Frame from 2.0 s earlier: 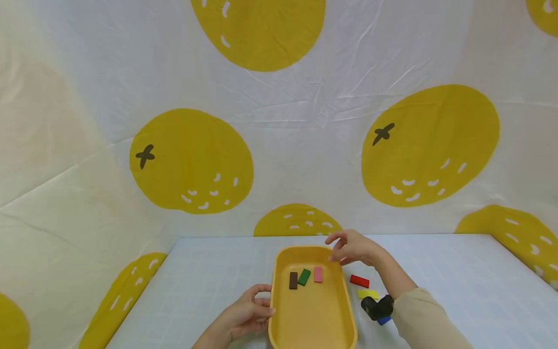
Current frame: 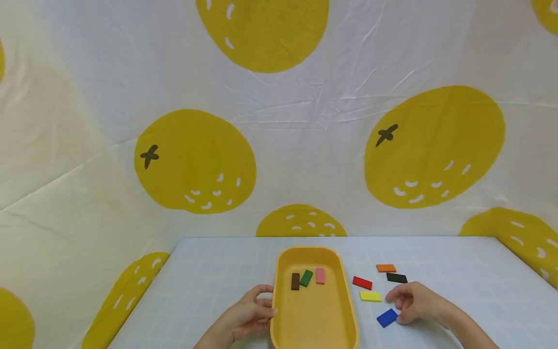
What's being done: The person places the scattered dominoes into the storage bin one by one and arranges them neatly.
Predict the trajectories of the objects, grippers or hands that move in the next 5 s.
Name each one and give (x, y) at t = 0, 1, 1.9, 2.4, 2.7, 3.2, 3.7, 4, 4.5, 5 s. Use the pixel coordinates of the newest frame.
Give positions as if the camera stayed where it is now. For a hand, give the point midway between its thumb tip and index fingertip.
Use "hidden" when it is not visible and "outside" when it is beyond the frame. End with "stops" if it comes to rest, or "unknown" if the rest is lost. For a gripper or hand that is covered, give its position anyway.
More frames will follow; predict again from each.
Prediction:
blue domino: (387, 317) (387, 316) (379, 289) (353, 272) (339, 270) (320, 271) (305, 277) (297, 284) (295, 291) (295, 294)
right hand: (393, 315) (393, 320) (385, 294) (357, 277) (344, 275) (325, 274) (309, 280) (302, 286) (300, 295) (298, 298)

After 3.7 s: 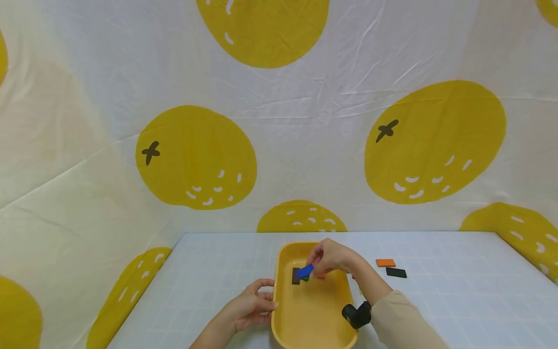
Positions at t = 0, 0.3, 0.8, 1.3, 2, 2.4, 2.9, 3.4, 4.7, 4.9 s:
blue domino: (305, 271) (298, 278) (296, 286) (295, 289) stops
right hand: (310, 275) (303, 280) (300, 289) (299, 292) (306, 270) (325, 261) (356, 274) (377, 285) (379, 295) (380, 295)

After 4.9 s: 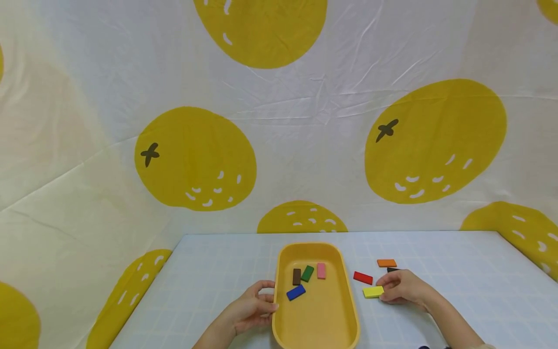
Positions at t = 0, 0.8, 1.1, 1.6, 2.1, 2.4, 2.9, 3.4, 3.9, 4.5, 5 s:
yellow domino: (373, 292) (367, 281) (361, 271) (350, 257) (333, 254) (324, 254) (312, 261) (310, 270) (313, 279) (315, 282) (319, 287)
right hand: (381, 295) (374, 284) (366, 275) (355, 260) (338, 256) (329, 256) (318, 263) (317, 273) (317, 280) (318, 282) (323, 264)

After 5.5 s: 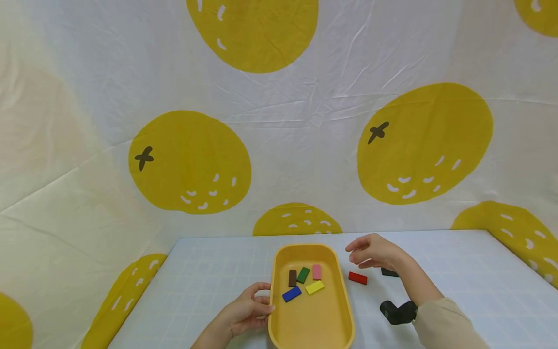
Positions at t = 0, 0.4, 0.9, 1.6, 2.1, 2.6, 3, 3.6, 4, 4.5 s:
red domino: (357, 278) (357, 278) (357, 278) (356, 276) (354, 277) (354, 267) (347, 254) (335, 248) (318, 252) (301, 263)
right hand: (348, 259) (360, 264) (364, 277) (360, 283) (360, 282) (360, 273) (352, 261) (339, 254) (322, 257) (307, 269)

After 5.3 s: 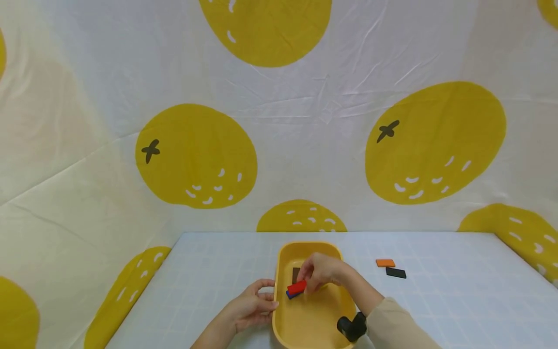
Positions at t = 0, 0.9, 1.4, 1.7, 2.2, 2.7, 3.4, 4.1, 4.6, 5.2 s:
red domino: (296, 287) (293, 298) (290, 302) (295, 302) stops
black domino: (396, 272) (396, 272) (396, 272) (396, 272) (396, 272) (396, 272) (396, 272) (396, 272) (389, 265) (358, 253)
right hand: (302, 292) (298, 302) (295, 305) (299, 302) (316, 270) (363, 260) (407, 273) (403, 279) (396, 271) (363, 258)

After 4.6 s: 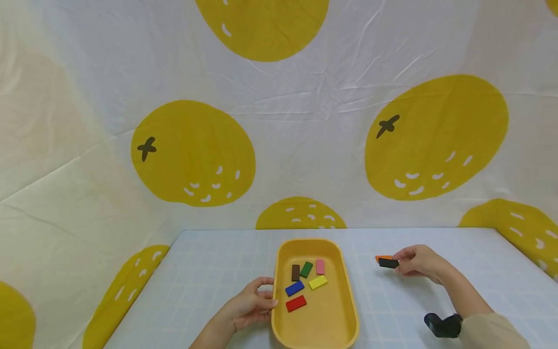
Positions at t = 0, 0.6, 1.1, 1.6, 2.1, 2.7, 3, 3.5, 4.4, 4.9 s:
black domino: (389, 263) (357, 251) (332, 252) (312, 266) (298, 280) (294, 302) (296, 306) (297, 311) (298, 318) (298, 318)
right hand: (397, 268) (363, 256) (337, 256) (319, 270) (305, 283) (302, 303) (302, 307) (301, 310) (340, 261) (384, 263)

